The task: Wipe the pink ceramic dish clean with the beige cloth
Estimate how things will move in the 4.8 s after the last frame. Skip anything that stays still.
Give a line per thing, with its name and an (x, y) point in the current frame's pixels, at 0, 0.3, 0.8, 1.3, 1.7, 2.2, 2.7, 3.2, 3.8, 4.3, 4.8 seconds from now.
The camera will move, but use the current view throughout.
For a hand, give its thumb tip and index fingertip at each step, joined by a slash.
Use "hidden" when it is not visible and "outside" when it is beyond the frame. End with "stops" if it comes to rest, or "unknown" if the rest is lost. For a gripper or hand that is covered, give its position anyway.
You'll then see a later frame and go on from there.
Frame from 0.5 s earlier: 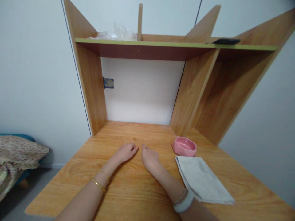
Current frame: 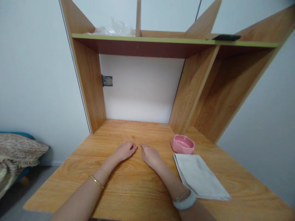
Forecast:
right hand: (144, 150)/(141, 145) (144, 151)/(141, 144) (143, 152)/(142, 143) (142, 153)/(141, 143) (142, 153)/(141, 143) (142, 154)/(141, 142) (142, 154)/(141, 143) (142, 154)/(140, 144) (169, 139)/(167, 136) (196, 142)/(198, 141) (189, 143)/(191, 150)

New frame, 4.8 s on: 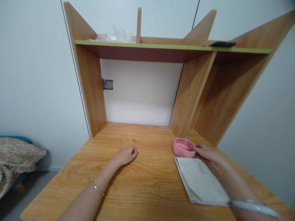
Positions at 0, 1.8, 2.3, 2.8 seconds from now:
pink ceramic dish: (184, 147) (99, 140) (99, 139) (100, 138)
right hand: (190, 146)/(192, 153) (103, 136)/(105, 136) unknown

